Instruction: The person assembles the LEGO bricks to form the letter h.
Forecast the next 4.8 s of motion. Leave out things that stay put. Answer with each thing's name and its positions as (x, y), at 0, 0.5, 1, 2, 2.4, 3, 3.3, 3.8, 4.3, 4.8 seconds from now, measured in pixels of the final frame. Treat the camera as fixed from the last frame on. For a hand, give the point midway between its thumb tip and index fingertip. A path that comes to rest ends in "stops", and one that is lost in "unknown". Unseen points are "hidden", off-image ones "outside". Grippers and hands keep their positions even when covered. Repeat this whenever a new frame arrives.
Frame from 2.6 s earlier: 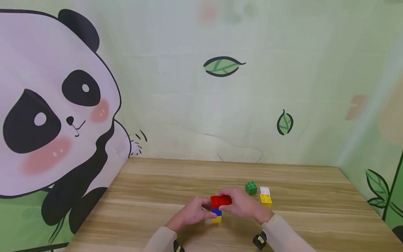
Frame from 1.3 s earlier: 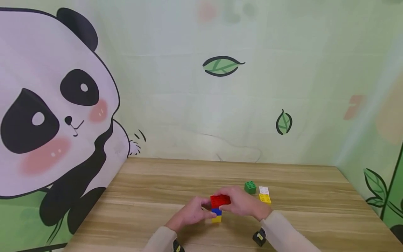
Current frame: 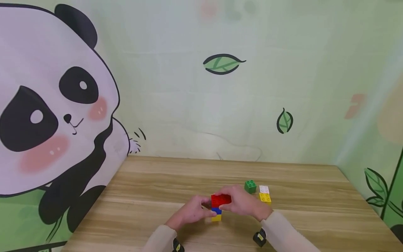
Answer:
tall yellow printed brick: (265, 198) (265, 198) (265, 198) (265, 198) (265, 200) (264, 203) (264, 204) (264, 204) (259, 208) (252, 211)
left hand: (214, 204) (214, 204) (214, 203) (214, 204) (215, 201) (217, 196) (216, 195) (216, 195) (218, 194) (221, 193)
right hand: (212, 196) (213, 197) (213, 195) (219, 194) (236, 189) (255, 192) (255, 193) (254, 196) (250, 199) (244, 202)

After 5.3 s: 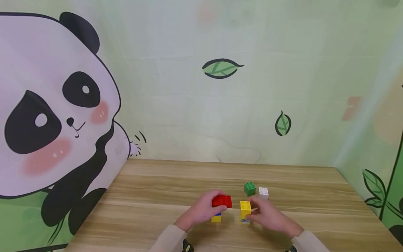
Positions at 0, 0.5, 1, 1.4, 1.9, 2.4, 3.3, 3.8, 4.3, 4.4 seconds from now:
tall yellow printed brick: (246, 211) (241, 211) (237, 211) stops
right hand: (238, 204) (234, 203) (230, 202) (230, 201) (229, 202) (230, 203) (230, 203) (230, 203) (230, 203) (233, 202)

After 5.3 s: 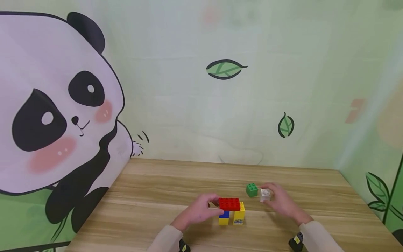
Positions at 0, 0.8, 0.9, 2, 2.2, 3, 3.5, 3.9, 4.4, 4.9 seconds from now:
white square brick: (266, 195) (266, 196) (266, 196) (255, 192) (252, 191) (237, 194) (231, 196) (230, 196) (226, 196) (226, 196)
right hand: (255, 189) (256, 189) (257, 189) (247, 185) (243, 184) (229, 187) (223, 189) (222, 189) stops

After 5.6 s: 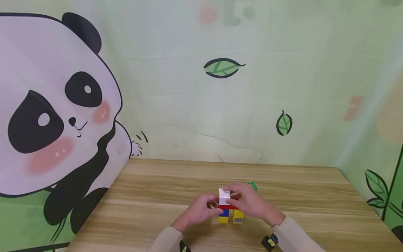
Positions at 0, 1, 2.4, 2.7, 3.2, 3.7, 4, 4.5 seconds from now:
right hand: (219, 190) (219, 190) (219, 190) (220, 190) (220, 190) (220, 190) (219, 190) (226, 183)

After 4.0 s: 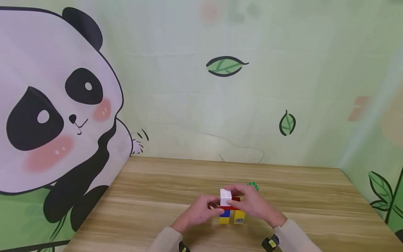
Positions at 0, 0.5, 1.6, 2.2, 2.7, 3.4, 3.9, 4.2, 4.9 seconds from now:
green square brick: (254, 185) (254, 185) (253, 188) (253, 190) (253, 191) (251, 189) (248, 188) (247, 187) (238, 188)
right hand: (221, 190) (228, 183) (246, 181) (246, 183) (247, 185) (243, 182) (240, 181) (238, 180) (230, 180)

